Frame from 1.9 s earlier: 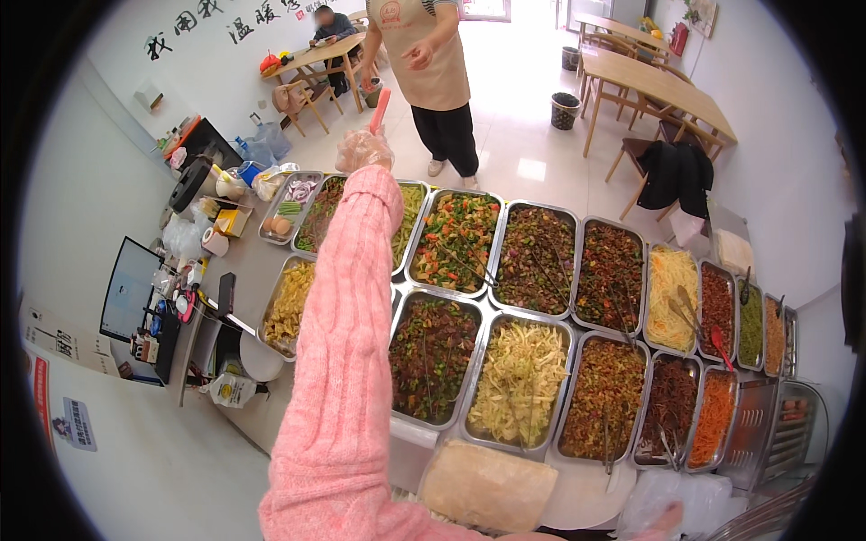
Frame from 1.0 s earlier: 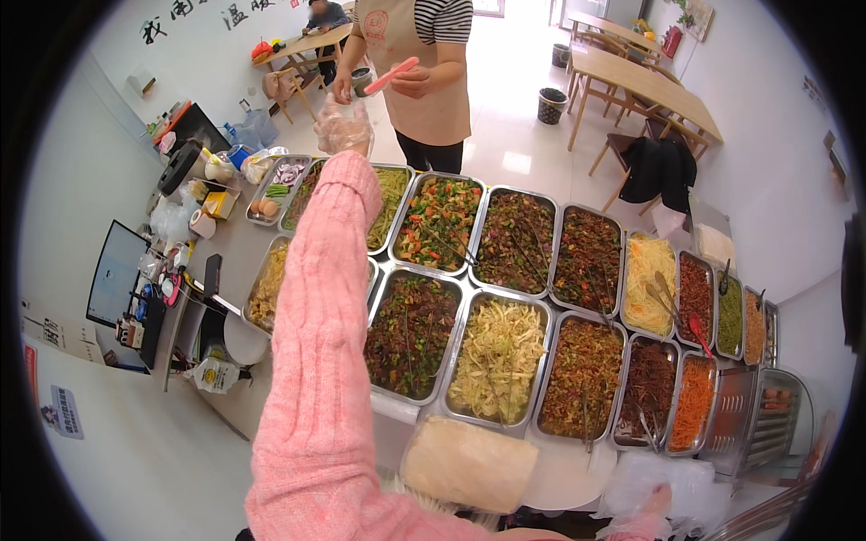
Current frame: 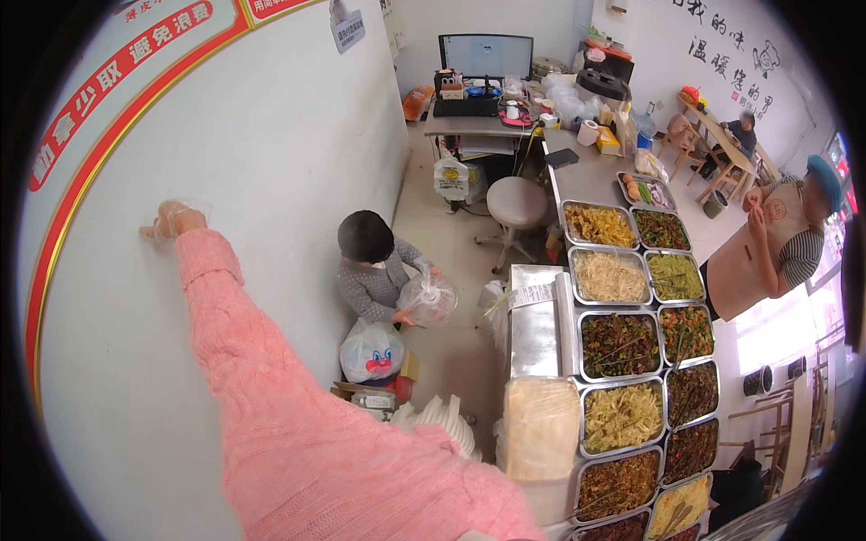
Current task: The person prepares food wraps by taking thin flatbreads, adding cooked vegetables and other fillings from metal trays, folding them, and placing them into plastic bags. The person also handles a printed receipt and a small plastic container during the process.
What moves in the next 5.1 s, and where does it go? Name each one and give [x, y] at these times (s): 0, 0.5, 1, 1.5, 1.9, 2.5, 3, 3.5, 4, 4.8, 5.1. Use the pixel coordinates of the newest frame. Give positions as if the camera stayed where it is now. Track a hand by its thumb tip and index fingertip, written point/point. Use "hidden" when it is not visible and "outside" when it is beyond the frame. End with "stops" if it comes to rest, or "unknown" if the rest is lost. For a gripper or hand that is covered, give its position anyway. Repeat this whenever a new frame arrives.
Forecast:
clear plastic lid: hidden hidden outside [532, 508] [526, 504] [543, 504] stops
left hand: [161, 208]/[150, 219] [211, 161]/[215, 162] [511, 177]/[518, 152] [551, 510]/[549, 503] [539, 512]/[544, 496] [543, 503]/[566, 488] outside outside outside outside outside
right hand: [586, 522]/[589, 523] outside outside [520, 523]/[531, 533] [517, 516]/[517, 510] [526, 508]/[533, 513] outside outside outside outside outside

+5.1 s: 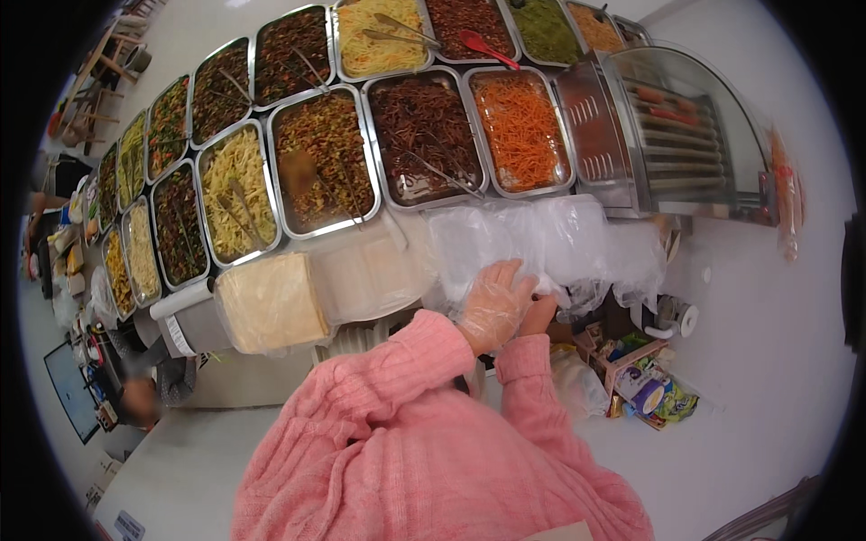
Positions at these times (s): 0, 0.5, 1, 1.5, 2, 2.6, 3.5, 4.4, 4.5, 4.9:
left hand: [525, 304]/[525, 275] [515, 277]/[516, 261] [516, 286]/[513, 269] [512, 288]/[512, 278] [510, 289]/[512, 279] [516, 289]/[519, 280] [514, 290]/[519, 279] [509, 294]/[525, 267] [510, 296]/[526, 267] [506, 301]/[517, 262]
right hand: [524, 286]/[526, 279] [513, 286]/[518, 285] [522, 288]/[522, 280] [529, 279]/[527, 277] [537, 281]/[539, 279] [532, 285]/[527, 275] [523, 279]/[527, 272] [538, 281]/[539, 280] [540, 281]/[540, 281] [567, 299]/[565, 300]

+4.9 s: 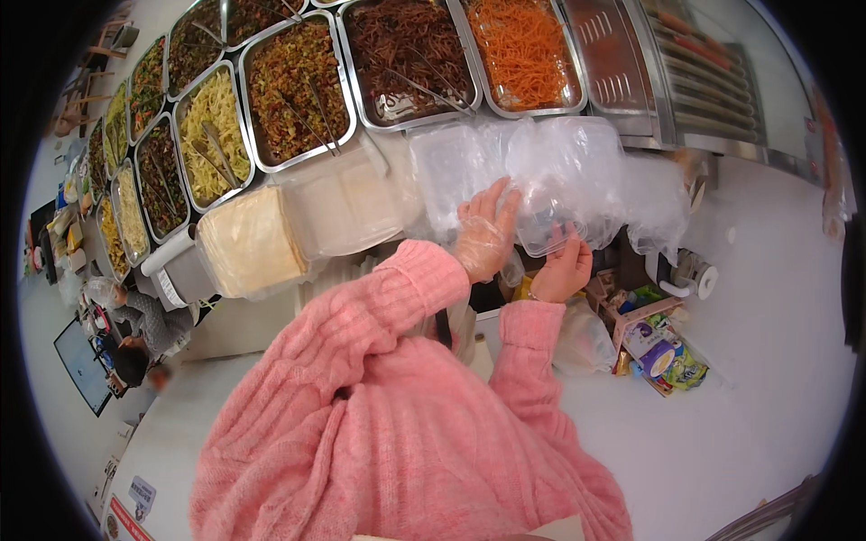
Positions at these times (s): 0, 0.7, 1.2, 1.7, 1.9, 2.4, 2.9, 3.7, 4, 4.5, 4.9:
clear plastic container: [545, 223] [521, 214] [375, 232] [410, 210] [413, 206] [316, 223] [193, 307] [150, 368] [155, 390] [157, 386] [149, 342]
left hand: [503, 235]/[516, 190] [449, 308]/[462, 289] [287, 296]/[294, 292] [202, 321]/[199, 311] [186, 339]/[180, 340] [155, 390]/[153, 409] [183, 322]/[194, 305] [160, 381]/[161, 370] [169, 397]/[167, 387] [167, 397]/[168, 391] [149, 366]/[153, 357]
right hand: [574, 238]/[573, 239] [556, 220]/[552, 212] [382, 245]/[384, 250] [421, 224]/[417, 229] [426, 227]/[423, 231] [325, 252]/[324, 263] [197, 300]/[200, 286] [83, 385]/[100, 385] [211, 354]/[217, 351] [195, 354]/[198, 350] [189, 266]/[198, 260]

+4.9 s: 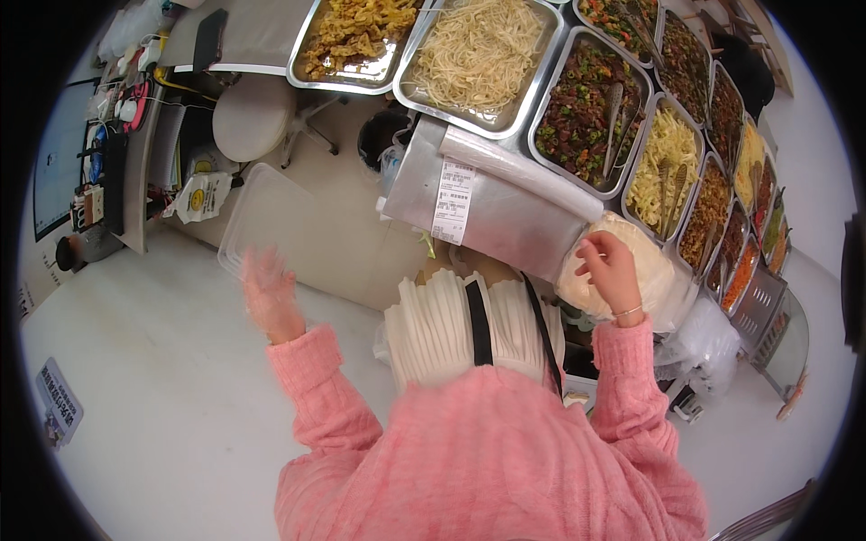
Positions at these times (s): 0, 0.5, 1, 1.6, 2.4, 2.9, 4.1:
clear plastic container: [267, 223] [283, 166] [264, 58] [338, 50] [337, 11] outside outside
left hand: [248, 268]/[249, 249] [247, 201]/[246, 191] [221, 88]/[236, 79] [314, 77]/[324, 79] [310, 21]/[331, 25] outside outside
right hand: [580, 243]/[580, 242] [601, 164]/[611, 160] [615, 169]/[625, 171] outside outside outside outside

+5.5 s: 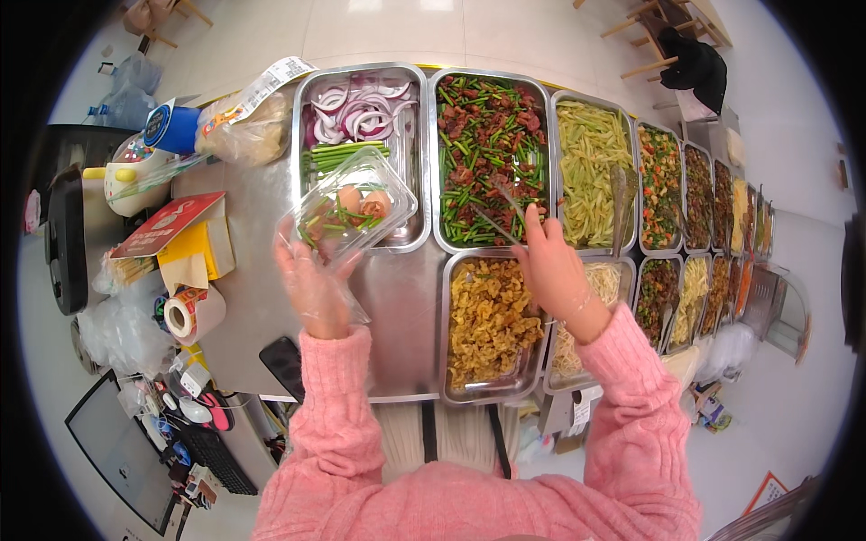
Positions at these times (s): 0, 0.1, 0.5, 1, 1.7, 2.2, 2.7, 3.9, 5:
clear plastic container: [352, 210] [354, 212] [356, 217] [368, 228] [449, 223] [355, 232] [386, 221] [466, 220] [362, 224]
metal serving tongs: [503, 215] [486, 241] [475, 203] [478, 192] [499, 239] [479, 177] [486, 155] [502, 241] [494, 168]
left hand: [297, 241]/[292, 217] [300, 243]/[295, 219] [306, 245]/[303, 223] [329, 236]/[333, 210] [394, 219]/[408, 204] [298, 242]/[314, 223] [333, 227]/[347, 207] [420, 212]/[430, 198] [311, 232]/[326, 209]
right hand: [515, 253]/[529, 209] [508, 267]/[515, 223] [512, 228]/[502, 189] [520, 214]/[510, 189] [535, 256]/[532, 213] [510, 211]/[508, 171] [507, 187]/[510, 163] [545, 262]/[537, 229] [521, 198]/[523, 170]

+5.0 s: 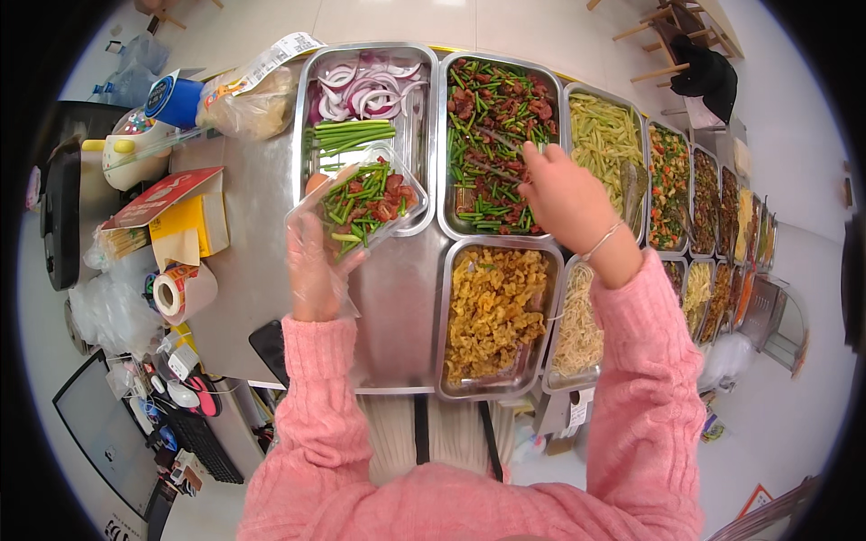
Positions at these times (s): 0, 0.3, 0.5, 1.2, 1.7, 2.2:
clear plastic container: [363, 203] [360, 202] [363, 204] [423, 200] [415, 213] [350, 222]
metal serving tongs: [503, 154] [477, 151] [472, 141] [502, 172] [513, 209] [481, 181]
left hand: [309, 207]/[326, 186] [306, 206]/[326, 189] [314, 206]/[331, 191] [374, 189]/[386, 182] [345, 211]/[378, 202] [287, 236]/[314, 218]
right hand: [530, 186]/[533, 158] [502, 182]/[503, 154] [502, 161]/[497, 142] [549, 212]/[535, 175] [550, 250]/[549, 199] [513, 206]/[511, 164]

